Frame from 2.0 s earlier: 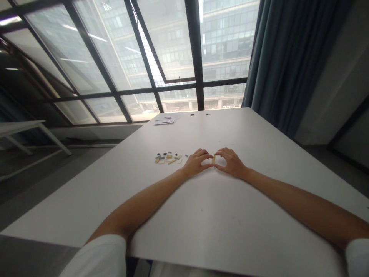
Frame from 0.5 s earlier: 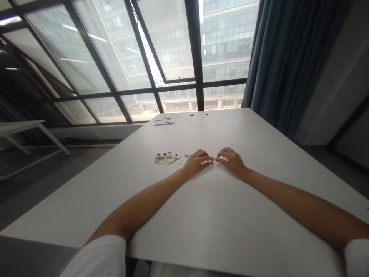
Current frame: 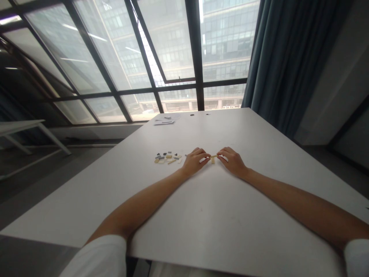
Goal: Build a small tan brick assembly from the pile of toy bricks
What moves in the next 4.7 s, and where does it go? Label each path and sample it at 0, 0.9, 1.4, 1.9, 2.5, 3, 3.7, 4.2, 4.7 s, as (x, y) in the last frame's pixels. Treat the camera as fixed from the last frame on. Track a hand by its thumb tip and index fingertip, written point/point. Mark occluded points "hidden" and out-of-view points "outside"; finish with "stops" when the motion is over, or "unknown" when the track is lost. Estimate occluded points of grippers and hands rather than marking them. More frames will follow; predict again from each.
long thin tan brick: (213, 156) (212, 156) (211, 157) (212, 158) (213, 164) (213, 164) (213, 164) (214, 161) (216, 155)
right hand: (219, 156)/(217, 157) (218, 158)/(216, 159) (217, 161)/(215, 161) (215, 164)/(214, 161) (214, 168)/(210, 158) (215, 169)/(210, 159) (215, 169)/(212, 161) (216, 165)/(214, 158) (217, 160)/(217, 153)

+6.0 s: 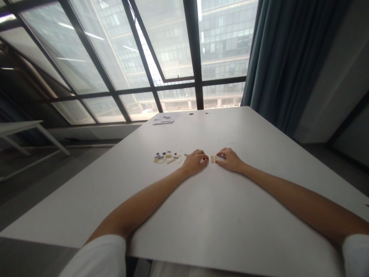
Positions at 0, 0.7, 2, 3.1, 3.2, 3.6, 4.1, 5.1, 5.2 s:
right hand: (216, 160)/(217, 156) (216, 160)/(215, 158) (216, 160)/(215, 157) (218, 159)/(217, 159) (218, 159)/(216, 159) (218, 159)/(216, 159) (225, 152)/(221, 151) (225, 156)/(223, 158) (225, 156)/(223, 158)

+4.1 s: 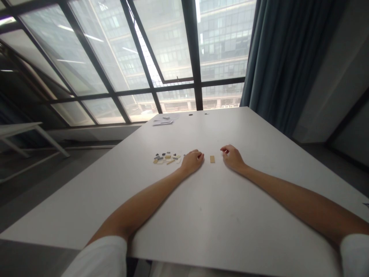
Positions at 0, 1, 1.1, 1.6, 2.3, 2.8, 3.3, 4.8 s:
left hand: (203, 155)/(203, 159) (203, 158)/(205, 157) (203, 158)/(205, 157) (203, 158)/(205, 157) (203, 158)/(204, 157) (203, 158)/(205, 157) (186, 153)/(184, 152) (190, 156)/(187, 156)
right hand: (224, 153)/(220, 151) (224, 157)/(222, 159) stops

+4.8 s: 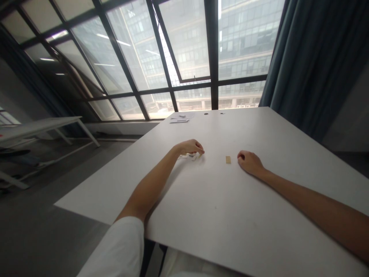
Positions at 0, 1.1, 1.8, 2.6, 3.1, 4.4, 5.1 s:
left hand: (204, 154)/(201, 154) (227, 156)/(223, 159) (226, 163)/(227, 153) (225, 165)/(227, 154) stops
right hand: (241, 158)/(239, 160) (226, 165)/(226, 156) (228, 164)/(228, 155) (228, 164)/(229, 156) stops

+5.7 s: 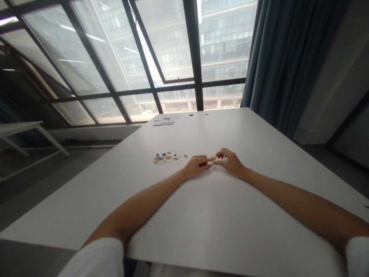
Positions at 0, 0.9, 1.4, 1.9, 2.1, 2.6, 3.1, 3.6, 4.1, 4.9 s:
left hand: (211, 165)/(215, 158) (211, 164)/(213, 160) (213, 164)/(213, 161) (208, 158)/(209, 157) (207, 156)/(208, 155) (208, 156)/(209, 154) (209, 158)/(209, 156) stops
right hand: (214, 162)/(217, 159) (215, 158)/(218, 157) (215, 158)/(218, 157) (216, 157)/(216, 157) (216, 157)/(215, 158) (214, 162)/(214, 160) (214, 166)/(209, 156) (213, 168)/(209, 159) stops

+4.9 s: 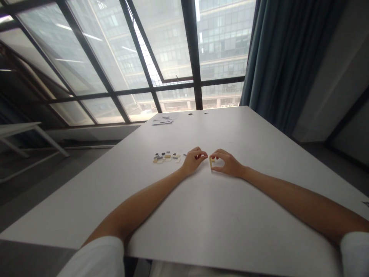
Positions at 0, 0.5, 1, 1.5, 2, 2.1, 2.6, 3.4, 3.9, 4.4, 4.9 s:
long thin tan brick: (210, 163) (217, 151) (216, 158) stops
right hand: (213, 167)/(210, 159) (217, 155)/(219, 148) (217, 161)/(217, 156) (218, 161)/(217, 156) (217, 161)/(216, 156) (217, 161)/(216, 156) (219, 159)/(217, 158) (218, 160)/(216, 157) (218, 161)/(216, 158) (218, 160)/(216, 157) (219, 157)/(216, 155)

